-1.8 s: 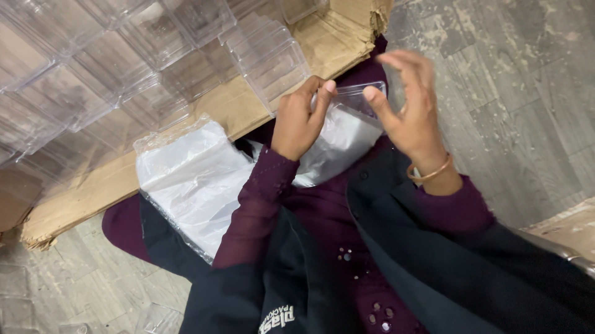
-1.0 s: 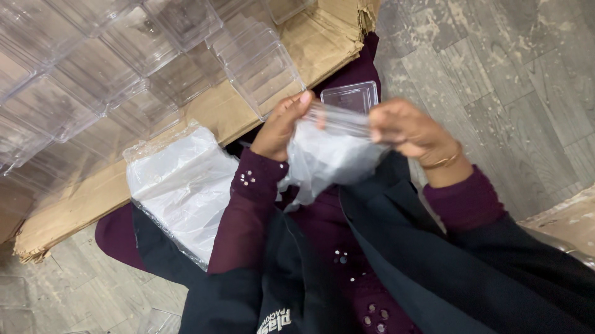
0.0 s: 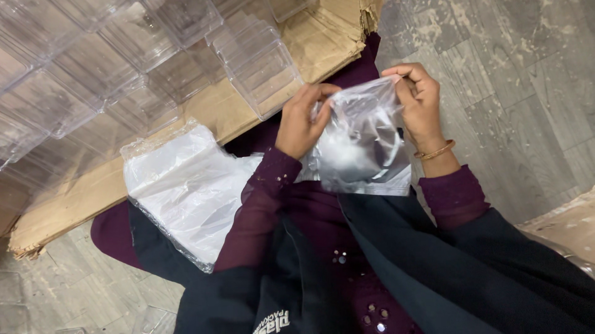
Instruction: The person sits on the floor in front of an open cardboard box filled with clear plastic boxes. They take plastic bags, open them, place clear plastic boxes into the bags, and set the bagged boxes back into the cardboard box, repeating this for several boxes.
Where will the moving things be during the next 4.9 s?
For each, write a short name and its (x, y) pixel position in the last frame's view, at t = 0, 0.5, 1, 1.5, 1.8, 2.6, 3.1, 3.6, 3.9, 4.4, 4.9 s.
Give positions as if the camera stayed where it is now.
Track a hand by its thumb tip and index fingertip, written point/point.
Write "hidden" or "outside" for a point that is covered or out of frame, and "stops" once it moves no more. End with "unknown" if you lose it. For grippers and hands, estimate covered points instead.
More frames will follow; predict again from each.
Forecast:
bunch of thin plastic bags: (311, 165) (277, 153) (323, 144) (305, 149) (304, 151) (284, 163) (273, 165) (282, 174) (308, 126) (299, 137) (294, 150)
clear plastic bag: (364, 139) (374, 156) (413, 6) hidden hidden hidden hidden hidden hidden hidden hidden
clear plastic box: (364, 125) (377, 160) (415, 3) hidden hidden hidden hidden hidden hidden hidden hidden
clear plastic bag: hidden hidden hidden (328, 133) (324, 134) (316, 160) (295, 124) (323, 128) (376, 114) hidden hidden
clear plastic box: (262, 74) (262, 74) (262, 74) (262, 74) (262, 74) (262, 74) (262, 74) (319, 117) (373, 134) hidden hidden
clear plastic bag: hidden hidden hidden hidden hidden hidden hidden hidden hidden (334, 103) (317, 115)
left hand: (329, 105)/(334, 88) (354, 89)/(354, 83) (332, 91)/(336, 84) (322, 97)/(327, 95) (317, 98)/(312, 99) (279, 100)/(292, 121) (234, 82)/(225, 67) (282, 86)/(283, 88) (315, 64)/(314, 60) (294, 67)/(310, 72) (303, 80)/(309, 79)
right hand: (395, 81)/(387, 77) (375, 111)/(359, 104) (443, 13)/(443, 8) (340, 98)/(336, 85) (336, 97)/(332, 93) (320, 95)/(318, 103) (308, 49)/(288, 32) (340, 81)/(321, 80) (397, 88)/(381, 79) (446, 0)/outside (329, 84)/(325, 80)

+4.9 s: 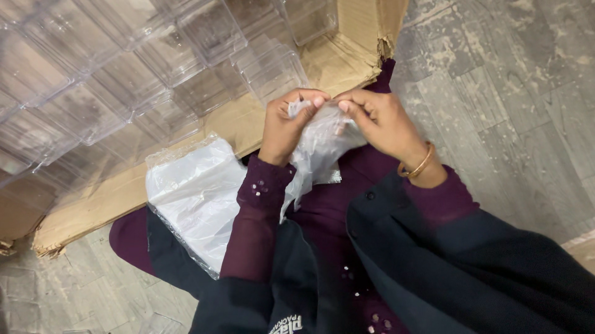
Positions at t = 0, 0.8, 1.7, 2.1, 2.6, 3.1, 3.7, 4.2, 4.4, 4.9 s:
bunch of thin plastic bags: (307, 167) (288, 161) (317, 154) (309, 153) (300, 157) (285, 160) (284, 156) (268, 171) (260, 161) (284, 149)
clear plastic bag: (330, 135) (298, 103) (375, 139) (425, 60) hidden hidden hidden hidden hidden hidden
clear plastic box: (276, 76) (276, 77) (373, 153) (425, 60) hidden hidden hidden hidden hidden hidden
clear plastic bag: hidden hidden hidden (360, 162) (349, 156) (338, 157) (320, 148) (299, 140) (302, 124) (327, 111)
clear plastic box: hidden hidden (267, 70) (267, 70) (267, 70) (267, 70) (267, 70) (267, 70) (267, 70) (299, 90)
left hand: (319, 101)/(325, 100) (250, 80)/(243, 72) (344, 87)/(338, 83) (342, 109)/(337, 103) (337, 120)/(333, 95) (302, 98)/(306, 94) (288, 97)/(285, 93) (252, 87)/(267, 93) (251, 80)/(251, 89) (265, 78)/(271, 78)
right hand: (344, 105)/(340, 101) (309, 55)/(292, 36) (406, 103)/(392, 109) (462, 55)/(457, 55) (346, 108)/(334, 84) (328, 87)/(326, 86) (311, 86)/(312, 81) (313, 66)/(314, 89) (323, 43)/(322, 58) (326, 54)/(320, 51)

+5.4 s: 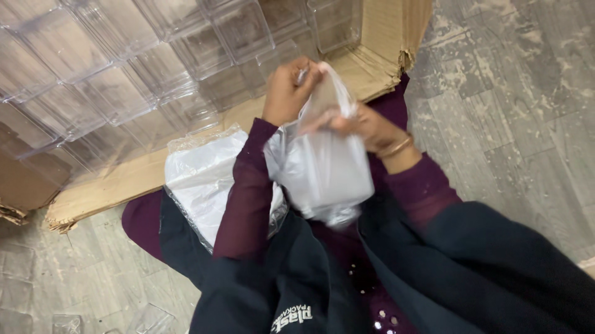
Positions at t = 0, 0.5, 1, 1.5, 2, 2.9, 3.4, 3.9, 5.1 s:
bunch of thin plastic bags: (282, 158) (225, 159) (279, 142) (285, 139) (282, 151) (312, 173) (321, 163) (330, 173) (192, 133)
clear plastic bag: (330, 158) (434, 91) hidden hidden hidden hidden hidden hidden hidden
clear plastic box: (335, 169) (434, 91) hidden hidden hidden hidden hidden hidden hidden
clear plastic bag: hidden (276, 144) (339, 150) (339, 119) (317, 117) (347, 132) (378, 118) (386, 132) hidden
clear plastic box: hidden (284, 64) (284, 64) (284, 64) (284, 64) (337, 102) (353, 104) (368, 108) hidden
left hand: (318, 72)/(315, 78) (220, 102)/(221, 84) (289, 91)/(291, 71) (279, 86)/(279, 74) (263, 84)/(265, 96) (310, 88)/(310, 80) (317, 101)/(318, 86) (327, 93)/(328, 96) (144, 144)/(123, 131)
right hand: (347, 108)/(325, 117) (466, 69)/(461, 74) (327, 53)/(319, 35) (306, 76)/(302, 76) (335, 64)/(328, 72) (370, 81)/(369, 72) (383, 77)/(382, 69) (376, 98)/(380, 90) outside

